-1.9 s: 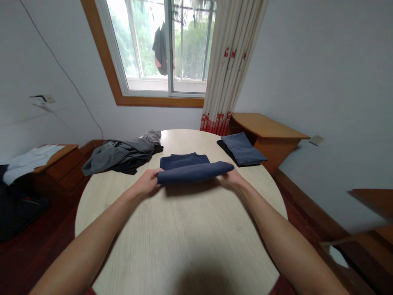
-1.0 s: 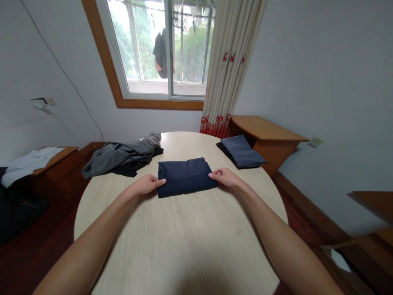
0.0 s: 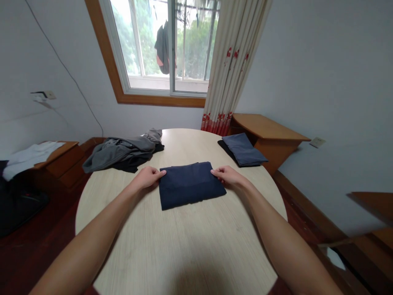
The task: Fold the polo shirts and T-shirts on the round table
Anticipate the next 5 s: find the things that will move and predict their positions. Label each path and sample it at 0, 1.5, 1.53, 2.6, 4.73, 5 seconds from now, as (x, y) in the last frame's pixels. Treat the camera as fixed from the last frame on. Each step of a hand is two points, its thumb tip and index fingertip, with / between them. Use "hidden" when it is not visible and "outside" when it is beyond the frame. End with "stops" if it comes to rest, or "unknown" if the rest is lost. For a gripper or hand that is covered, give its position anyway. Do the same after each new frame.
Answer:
navy blue shirt: (190, 184) (188, 184) (188, 184) (188, 180) hidden (241, 143)
left hand: (168, 172)/(158, 181) (171, 168)/(171, 165) (175, 172)/(176, 167) (192, 202)/(189, 178) (181, 175)/(183, 174) (182, 176)/(183, 177)
right hand: (208, 172)/(216, 178) (202, 165)/(199, 156) (199, 168)/(195, 158) (199, 174)/(199, 166) unknown

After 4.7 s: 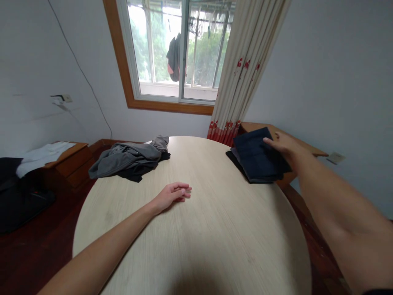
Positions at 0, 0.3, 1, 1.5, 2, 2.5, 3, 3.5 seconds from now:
grey printed T-shirt: (129, 158) (129, 158) (129, 158) (126, 159) (146, 161) (154, 182) (152, 183) (165, 183)
left hand: (187, 190)/(189, 188) (188, 191)/(189, 191) (154, 171)/(156, 167) (153, 159)/(150, 154) (191, 181)/(194, 172) (177, 206)/(181, 184) (171, 188)/(173, 186) (190, 206)/(194, 193)

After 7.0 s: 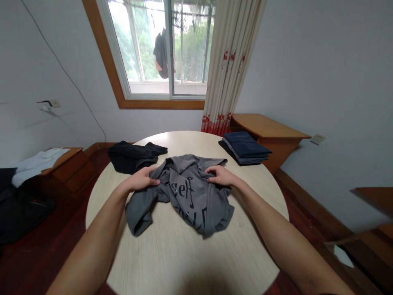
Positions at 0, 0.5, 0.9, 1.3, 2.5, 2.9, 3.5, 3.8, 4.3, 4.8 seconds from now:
grey printed T-shirt: (187, 188) (196, 178) (197, 182) (190, 211) (193, 204) (194, 197) (196, 162) (195, 163) (194, 163) (191, 160)
left hand: (161, 183)/(165, 176) (148, 155)/(150, 155) (162, 181)/(158, 172) (136, 158)/(135, 153) (127, 170)/(123, 169) (117, 152)/(118, 153) (173, 152)/(172, 149) (179, 184)/(177, 184) (179, 183)/(179, 186) (157, 170)/(157, 169)
right hand: (208, 182)/(204, 177) (226, 160)/(227, 158) (213, 179)/(215, 173) (239, 146)/(236, 156) (217, 174)/(215, 175) (257, 145)/(258, 144) (216, 147)/(217, 144) (216, 167)/(217, 171) (217, 189)/(213, 182) (221, 170)/(219, 152)

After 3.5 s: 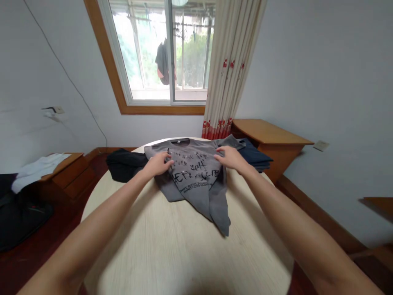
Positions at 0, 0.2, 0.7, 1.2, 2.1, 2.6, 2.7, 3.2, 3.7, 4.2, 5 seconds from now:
grey printed T-shirt: (195, 170) (194, 171) (193, 172) (190, 168) (191, 168) (188, 185) (189, 195) (189, 195) (190, 198) (192, 200) (193, 204)
left hand: (172, 161)/(171, 158) (176, 195)/(174, 195) (176, 194)/(177, 197) (154, 181)/(155, 179) (155, 179)/(157, 179) unknown
right hand: (215, 156)/(216, 152) (215, 177)/(216, 180) (216, 202)/(212, 193) (221, 180)/(218, 161) (230, 174)/(230, 166) (301, 158)/(272, 166) (275, 158)/(255, 167) (215, 184)/(216, 179) (208, 184)/(216, 179) (228, 196)/(232, 187) (258, 205)/(258, 200)

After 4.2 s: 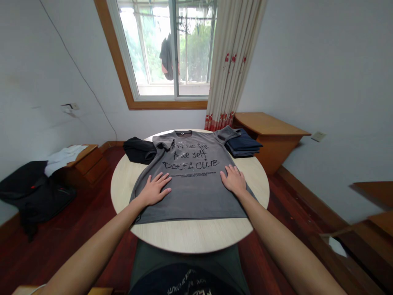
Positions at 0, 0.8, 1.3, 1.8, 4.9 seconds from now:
grey printed T-shirt: (192, 172) (193, 173) (194, 181) (191, 183) (194, 181)
left hand: (170, 189)/(172, 178) (141, 194)/(140, 190) (158, 197)/(156, 193) (182, 174)/(180, 167) (161, 136)/(159, 139)
right hand: (222, 172)/(226, 167) (245, 178)/(246, 175) (231, 177)/(232, 171) (198, 170)/(200, 163) (199, 162)/(197, 161)

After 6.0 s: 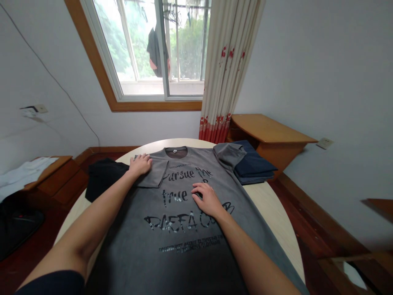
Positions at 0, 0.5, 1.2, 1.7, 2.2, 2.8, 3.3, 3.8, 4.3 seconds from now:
grey printed T-shirt: (187, 217) (187, 220) (186, 218) (187, 218) (187, 214) (188, 215) (190, 217) (192, 218) (195, 221)
left hand: (151, 161)/(150, 158) (144, 157)/(143, 156) (154, 164)/(149, 159) (166, 166)/(163, 161) (165, 169)/(165, 165) stops
right hand: (193, 195)/(190, 194) (193, 195)/(190, 194) (193, 195)/(190, 194) (193, 195)/(190, 194) (227, 154)/(236, 148) (231, 157)/(230, 157) (214, 159)/(212, 159) (215, 150)/(211, 149) (210, 146)/(210, 147)

